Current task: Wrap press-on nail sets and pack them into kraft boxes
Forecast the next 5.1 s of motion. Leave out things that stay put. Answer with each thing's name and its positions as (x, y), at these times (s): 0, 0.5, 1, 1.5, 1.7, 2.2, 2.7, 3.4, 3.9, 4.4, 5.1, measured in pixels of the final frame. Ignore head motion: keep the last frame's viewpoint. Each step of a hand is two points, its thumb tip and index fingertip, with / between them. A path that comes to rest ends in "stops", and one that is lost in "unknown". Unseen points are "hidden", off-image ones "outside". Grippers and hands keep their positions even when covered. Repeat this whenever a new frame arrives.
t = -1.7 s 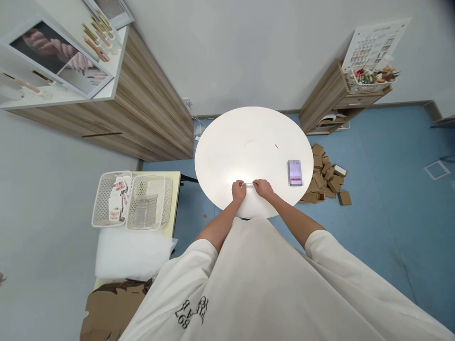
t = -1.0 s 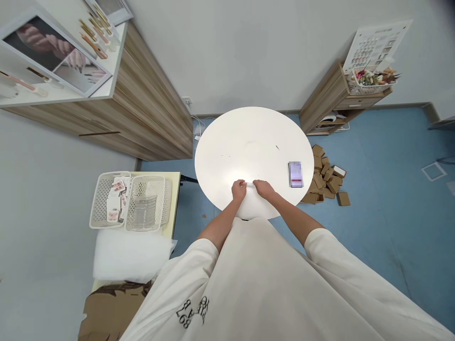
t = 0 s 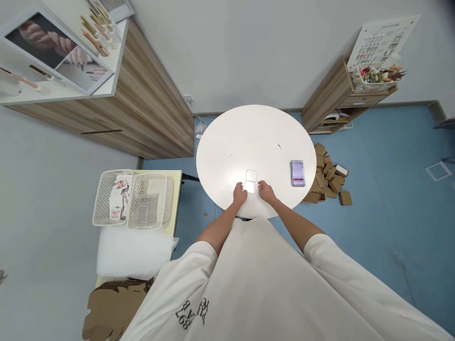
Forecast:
card of red press-on nails: hidden hidden hidden hidden hidden hidden hidden (109, 200) (144, 183) (216, 175) (252, 185)
left hand: (246, 192)/(243, 184) (247, 192)/(245, 185) (228, 193)/(228, 187) (190, 200)/(189, 195) (165, 205)/(165, 198) (119, 202)/(120, 196) (124, 198)/(126, 192) (106, 201)/(106, 196) (137, 185)/(140, 184) (207, 176)/(209, 171) (244, 190)/(244, 185)
right hand: (261, 187)/(258, 183) (258, 189)/(256, 184) (248, 183)/(244, 180) (197, 190)/(194, 189) (171, 196)/(169, 195) (136, 200)/(135, 199) (134, 196)/(133, 195) (132, 198)/(129, 196) (149, 187)/(149, 182) (222, 177)/(221, 177) (256, 187)/(256, 187)

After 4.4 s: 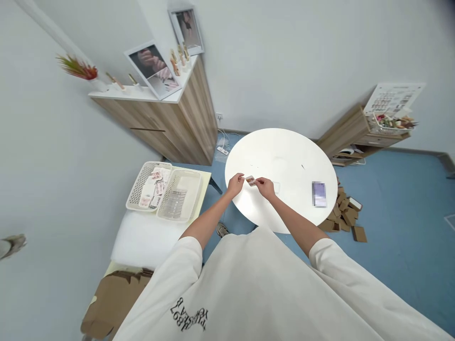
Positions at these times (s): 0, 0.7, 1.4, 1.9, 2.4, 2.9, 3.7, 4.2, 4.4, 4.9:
card of red press-on nails: (250, 180) (277, 196) (275, 198) (275, 197) (275, 197) (275, 197) (273, 194) stops
left hand: (243, 179)/(245, 176) (269, 200)/(268, 196) (272, 200)/(269, 196) (269, 193)/(268, 188) (271, 189)/(271, 184) (272, 189)/(270, 181) (268, 195)/(270, 188) (267, 198)/(271, 192) (268, 203)/(274, 198) (267, 207)/(273, 202)
right hand: (256, 182)/(255, 183) (282, 198)/(281, 199) (282, 201)/(279, 200) (286, 195)/(283, 192) (283, 190)/(280, 186) (283, 187)/(282, 184) (286, 188)/(281, 189) (282, 195)/(278, 193) (279, 203)/(276, 196) (278, 207)/(275, 197)

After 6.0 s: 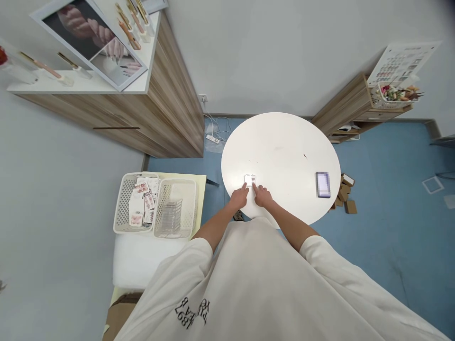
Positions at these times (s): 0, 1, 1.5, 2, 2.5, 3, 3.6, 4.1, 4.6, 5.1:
translucent bubble wrap sheet: (148, 260) (148, 260) (148, 260) (148, 260) (150, 261) (145, 266) (140, 277) (185, 261) (235, 226) (268, 204)
left hand: (247, 199)/(251, 190) (255, 232)/(256, 216) (240, 258)/(238, 241) (193, 279)/(192, 265) (186, 278)/(187, 266) (179, 282)/(183, 271) (173, 289)/(181, 277) (206, 265)/(212, 253) (247, 225)/(249, 214) (265, 215)/(263, 205)
right hand: (256, 198)/(254, 183) (273, 229)/(271, 216) (260, 246)/(256, 235) (218, 267)/(216, 257) (197, 275)/(195, 266) (185, 272)/(181, 265) (176, 274)/(176, 268) (225, 246)/(220, 234) (273, 204)/(269, 193) (293, 191)/(291, 183)

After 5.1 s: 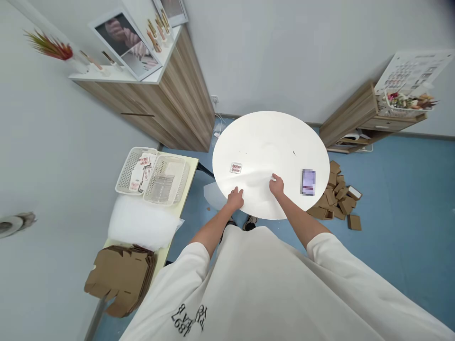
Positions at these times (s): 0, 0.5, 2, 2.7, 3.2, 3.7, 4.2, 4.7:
small clear plastic hinged case: (236, 169) (236, 169) (236, 169) (236, 169) (237, 168) (239, 170) (261, 175) (263, 175)
card of red press-on nails: (236, 169) (236, 169) (236, 169) (236, 169) (237, 168) (240, 170) (262, 175) (264, 176)
translucent bubble wrap sheet: (247, 190) (249, 191) (261, 165) (260, 172) stops
left hand: (241, 199)/(243, 191) (236, 193)/(235, 186) (252, 184)/(258, 180) (243, 185)/(249, 180) (230, 170)/(236, 167) (235, 172)/(239, 167) (257, 178)/(261, 172) (261, 180)/(265, 174)
right hand: (272, 181)/(273, 175) (264, 190)/(263, 184) (262, 194)/(261, 187) (265, 193)/(263, 188) (262, 192)/(262, 187) (267, 194)/(265, 189) (273, 193)/(270, 189) (274, 193)/(269, 190)

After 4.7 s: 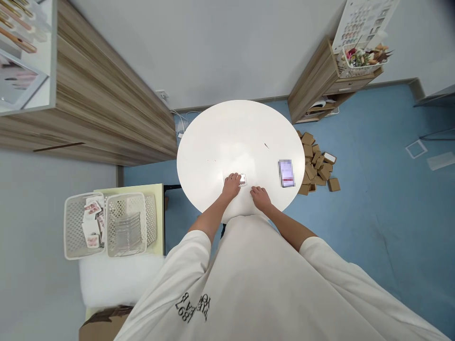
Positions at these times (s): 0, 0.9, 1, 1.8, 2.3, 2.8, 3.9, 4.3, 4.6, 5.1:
small clear plastic hinged case: (240, 179) (240, 182) (240, 181) (244, 180) (243, 185) (241, 194) hidden hidden hidden hidden
left hand: (238, 187)/(242, 180) (231, 181)/(233, 175) (231, 181)/(234, 175) (237, 188)/(242, 181) (239, 191)/(240, 184) (238, 199)/(238, 193) (235, 191)/(238, 178) (237, 202)/(236, 190) (237, 202)/(236, 195) (231, 192)/(232, 179)
right hand: (255, 198)/(250, 195) (252, 183)/(250, 183) (251, 181)/(250, 181) (252, 178)/(249, 176) (250, 191)/(243, 187) (247, 197)/(243, 195) (243, 184)/(240, 176) (243, 199)/(239, 190) (242, 200)/(240, 195) (241, 183)/(240, 176)

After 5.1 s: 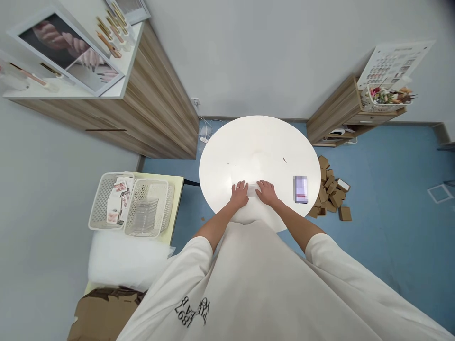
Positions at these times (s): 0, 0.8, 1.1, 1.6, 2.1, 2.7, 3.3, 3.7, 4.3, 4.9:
left hand: (246, 197)/(249, 185) (249, 201)/(250, 193) (249, 198)/(249, 195) (247, 188)/(250, 180) (246, 190)/(251, 180) (245, 198)/(252, 187) (241, 197)/(248, 185) (236, 193)/(236, 184) unknown
right hand: (257, 190)/(257, 184) (256, 202)/(254, 192) (255, 198)/(253, 193) (264, 190)/(266, 182) (259, 186)/(265, 184) (259, 187)/(261, 186) (251, 188)/(249, 188) (251, 191)/(248, 183) stops

